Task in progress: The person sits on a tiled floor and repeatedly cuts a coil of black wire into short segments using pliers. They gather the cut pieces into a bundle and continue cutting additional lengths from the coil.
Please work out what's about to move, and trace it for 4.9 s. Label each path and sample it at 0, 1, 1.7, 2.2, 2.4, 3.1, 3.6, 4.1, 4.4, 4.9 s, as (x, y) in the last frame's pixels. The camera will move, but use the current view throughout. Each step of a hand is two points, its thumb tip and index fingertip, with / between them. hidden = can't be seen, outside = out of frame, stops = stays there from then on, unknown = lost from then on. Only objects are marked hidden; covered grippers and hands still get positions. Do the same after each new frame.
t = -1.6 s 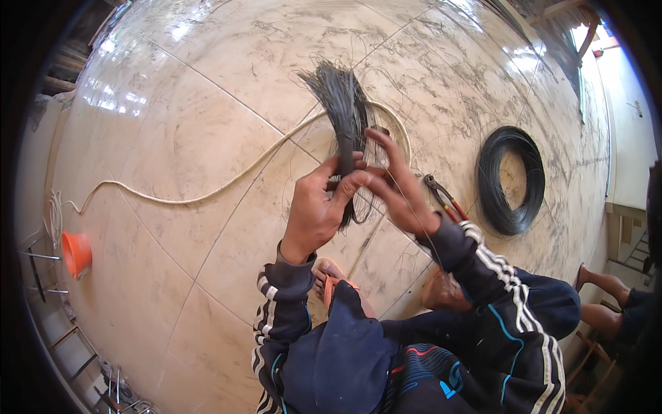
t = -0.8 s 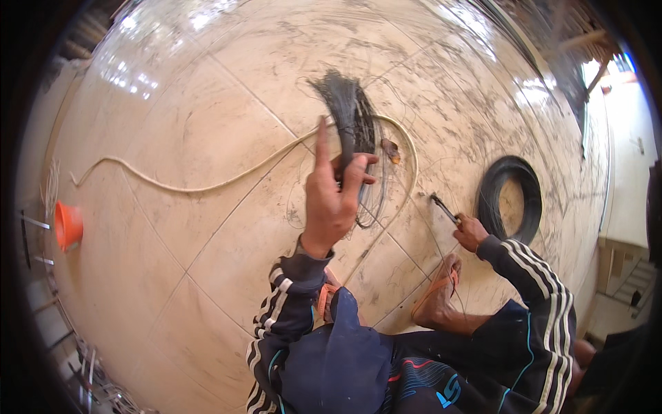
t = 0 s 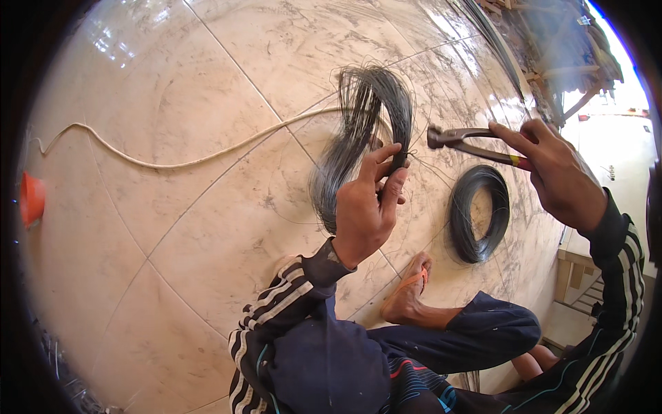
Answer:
red-handled cutting pliers: (482, 147) (477, 175) (475, 172) (449, 193) (434, 192) (483, 190) (473, 165) (465, 171) (463, 164) (462, 162)
left hand: (404, 175)/(395, 147) (413, 172)/(403, 159) (413, 175)/(403, 159) (393, 169)/(385, 152) (389, 165)/(379, 140) (408, 174)/(403, 146) (397, 159)/(390, 132) (395, 159)/(391, 135) (391, 155)/(386, 133) (395, 138)/(390, 117)
right hand: (535, 163)/(499, 128) (528, 193)/(495, 158) (518, 195)/(489, 146) (449, 241)/(440, 218) (428, 240)/(424, 207) (513, 213)/(499, 219) (521, 205)/(508, 153) (500, 198)/(488, 199) (515, 197)/(504, 155) (502, 174)/(480, 197)

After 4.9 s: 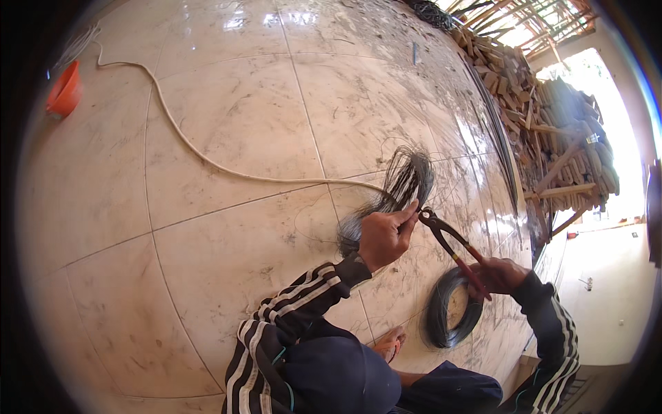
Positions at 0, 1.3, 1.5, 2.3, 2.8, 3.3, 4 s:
red-handled cutting pliers: (455, 246) (450, 236) (435, 243) (443, 252) (442, 271) (444, 253) (439, 259)
left hand: (414, 215)/(415, 199) (403, 220)/(409, 202) (398, 222)/(404, 202) (406, 228)/(411, 209) (403, 237)/(413, 218) stops
right hand: (484, 257)/(463, 275) (481, 264)/(485, 240) (467, 278)/(464, 256) (467, 290)/(471, 257) (466, 297)/(445, 301) (466, 288)/(469, 256) (460, 301)/(459, 274)

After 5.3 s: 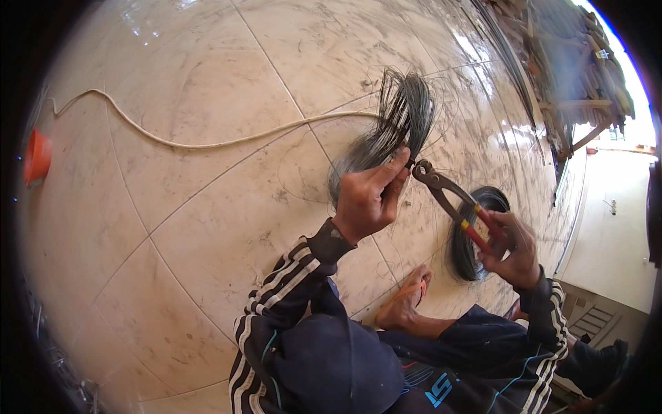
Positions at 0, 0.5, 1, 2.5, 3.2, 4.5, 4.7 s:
red-handled cutting pliers: (456, 203) (452, 215) (452, 216) (460, 200) (458, 198) (471, 209) (471, 190)
left hand: (403, 175)/(409, 152) (409, 179)/(419, 157) (406, 178)/(412, 155) (419, 175)/(421, 155) (419, 174)/(421, 155) stops
right hand: (485, 250)/(489, 211) (473, 274)/(460, 245) (489, 250)/(457, 241) (479, 242)/(471, 209) (473, 234)/(473, 216) (485, 254)/(485, 216) (498, 222)/(493, 200)

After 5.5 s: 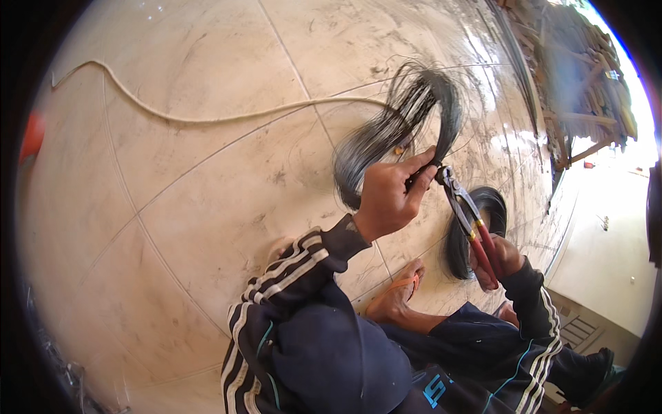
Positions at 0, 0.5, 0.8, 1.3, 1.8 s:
red-handled cutting pliers: (467, 216) (473, 192) (461, 211) (480, 200) (462, 200)
left hand: (432, 168)/(434, 149) (429, 163)/(428, 142) (426, 163)/(425, 143) (423, 161)/(423, 141) (417, 160)/(416, 141)
right hand: (493, 252)/(473, 265) (491, 235)/(507, 207) (491, 238)/(458, 251) (504, 258)/(514, 211) (481, 260)/(495, 216)

